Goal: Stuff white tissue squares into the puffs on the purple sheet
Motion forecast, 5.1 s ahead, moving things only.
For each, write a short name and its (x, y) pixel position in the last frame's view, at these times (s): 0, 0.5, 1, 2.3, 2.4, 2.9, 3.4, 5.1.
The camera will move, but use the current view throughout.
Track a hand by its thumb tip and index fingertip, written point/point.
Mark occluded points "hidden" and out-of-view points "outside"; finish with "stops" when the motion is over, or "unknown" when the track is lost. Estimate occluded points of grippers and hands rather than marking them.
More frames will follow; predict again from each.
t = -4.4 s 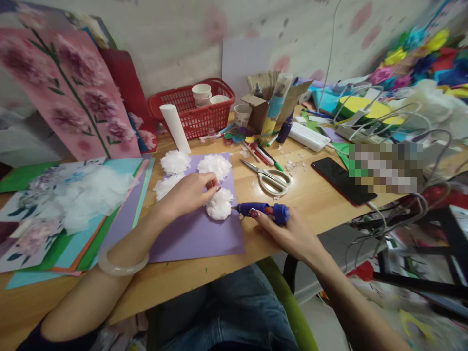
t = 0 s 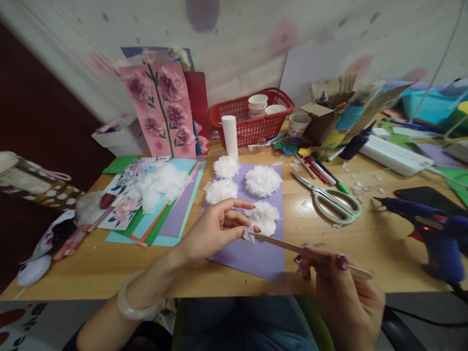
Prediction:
pointed wooden stick: (311, 253) (331, 251) (328, 258) (336, 237) (331, 237) (313, 230) (300, 216) hidden
white tissue square: (249, 233) (258, 233) (263, 239) (266, 218) (266, 219) (267, 217) (265, 218) hidden
left hand: (253, 230)/(253, 210) (258, 235)/(258, 210) (266, 237)/(265, 212) (265, 217)/(267, 196) (262, 214)/(267, 193) (262, 213)/(269, 193) (260, 212)/(268, 192) (166, 184)/(171, 179)
right hand: (333, 257)/(307, 249) (354, 255)/(327, 246) (352, 259)/(324, 252) (340, 235)/(325, 227) (331, 236)/(318, 230) (315, 230)/(300, 226) (304, 210)/(291, 212) unknown

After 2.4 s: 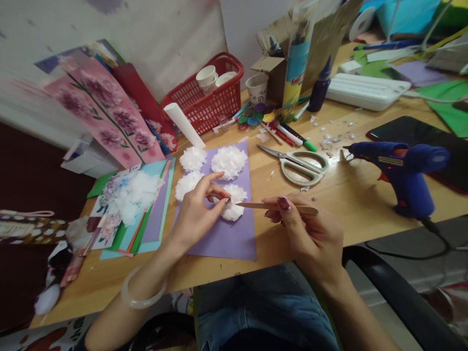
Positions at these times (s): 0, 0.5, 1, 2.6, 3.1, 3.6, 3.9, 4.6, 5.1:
pointed wooden stick: (277, 207) (261, 204) (248, 193) hidden (305, 191) (250, 228) (253, 235) (269, 231) (269, 239)
white tissue square: hidden hidden hidden hidden (129, 189) (193, 225) (211, 231) (215, 237) (220, 242)
left hand: (224, 199)/(224, 176) (224, 198)/(226, 175) (223, 196)/(226, 174) (135, 194)/(140, 188) (122, 192)/(124, 190) (186, 226)/(190, 210) (209, 231)/(213, 215) (212, 240)/(217, 219) (220, 244)/(224, 218)
right hand: (278, 205)/(263, 203) (262, 204)/(249, 203) (247, 186)/(243, 190) unknown

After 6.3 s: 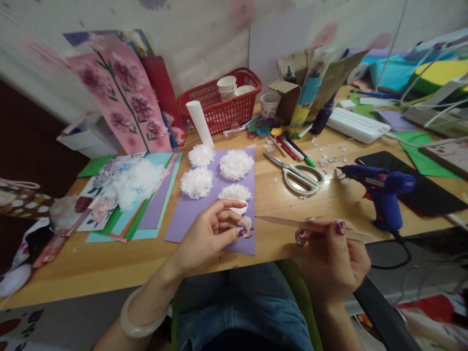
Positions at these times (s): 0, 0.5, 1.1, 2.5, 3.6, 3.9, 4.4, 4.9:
pointed wooden stick: (313, 226) (370, 225) (285, 239) (282, 241) (298, 220) (282, 215) (272, 207) (252, 190)
white tissue square: (245, 225) (243, 224) (243, 239) (232, 237) (238, 202) (238, 201) (236, 199) hidden
left hand: (247, 230)/(245, 208) (245, 227)/(236, 206) (242, 246)/(235, 216) (242, 241)/(247, 237) (234, 201)/(238, 200) (233, 198)/(240, 197) (226, 200)/(234, 195) (211, 223)/(220, 210)
right hand: (336, 222)/(311, 222) (363, 221)/(364, 221) (251, 239)/(276, 259) (253, 251)/(264, 270) (331, 211)/(282, 218) (296, 201)/(269, 217) (280, 190)/(262, 211) (251, 161)/(248, 194)

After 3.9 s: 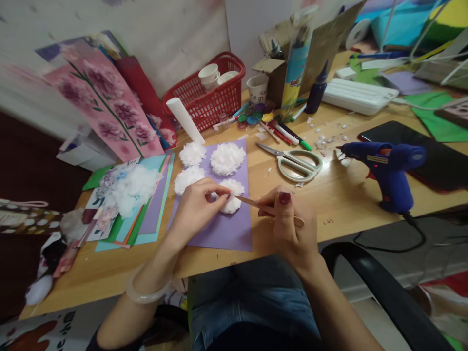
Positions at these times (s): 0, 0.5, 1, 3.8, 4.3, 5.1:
pointed wooden stick: (269, 209) (259, 202) (235, 186) hidden hidden (240, 237)
white tissue square: hidden hidden hidden (116, 208) (164, 207) (199, 231)
left hand: (224, 194)/(232, 193) (217, 197)/(225, 191) (205, 222)/(214, 208) (110, 214)/(114, 205) (156, 211)/(158, 204) (199, 232)/(203, 226)
right hand: (279, 193)/(259, 212) (263, 183)/(251, 206) (229, 155)/(234, 190) unknown

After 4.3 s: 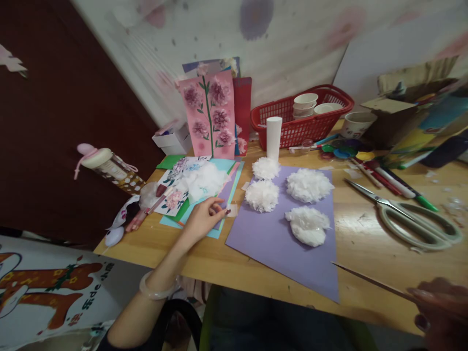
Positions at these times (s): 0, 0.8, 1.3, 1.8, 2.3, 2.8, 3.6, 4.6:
pointed wooden stick: hidden (392, 295) (400, 295) (419, 305) outside outside (384, 244) (369, 245)
white tissue square: (231, 210) (288, 254) (302, 262) (313, 269) (333, 272) (313, 246) (311, 225) hidden
left hand: (225, 212)/(226, 205) (291, 256)/(290, 250) (305, 258)/(306, 258) (313, 266)/(317, 263) (331, 269)/(324, 267) (325, 250)/(314, 242) (304, 226)/(309, 226) (286, 228)/(291, 223)

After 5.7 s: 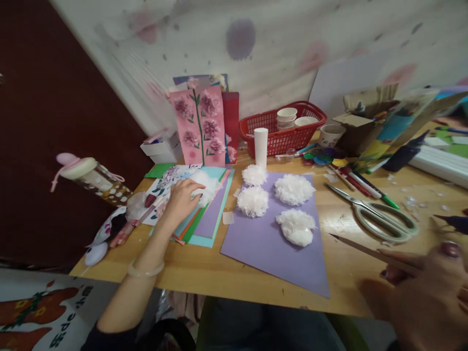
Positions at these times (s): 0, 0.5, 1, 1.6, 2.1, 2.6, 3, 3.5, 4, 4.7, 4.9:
pointed wooden stick: (395, 261) (382, 268) (367, 275) (373, 276) (378, 279) (425, 281) (404, 264) (376, 253) (350, 236) (429, 265) (411, 264)
white tissue square: hidden (231, 203) (286, 246) (294, 255) (300, 257) (308, 246) (305, 227) (307, 228) hidden hidden hidden
left hand: (199, 194)/(205, 191) (225, 199)/(225, 199) (282, 243)/(288, 240) (294, 259)/(295, 241) (304, 252)/(305, 243) (311, 248)/(308, 238) (301, 227)/(309, 221) (301, 223)/(309, 210) (274, 240)/(273, 223) (218, 203)/(224, 199) (208, 187)/(213, 179)

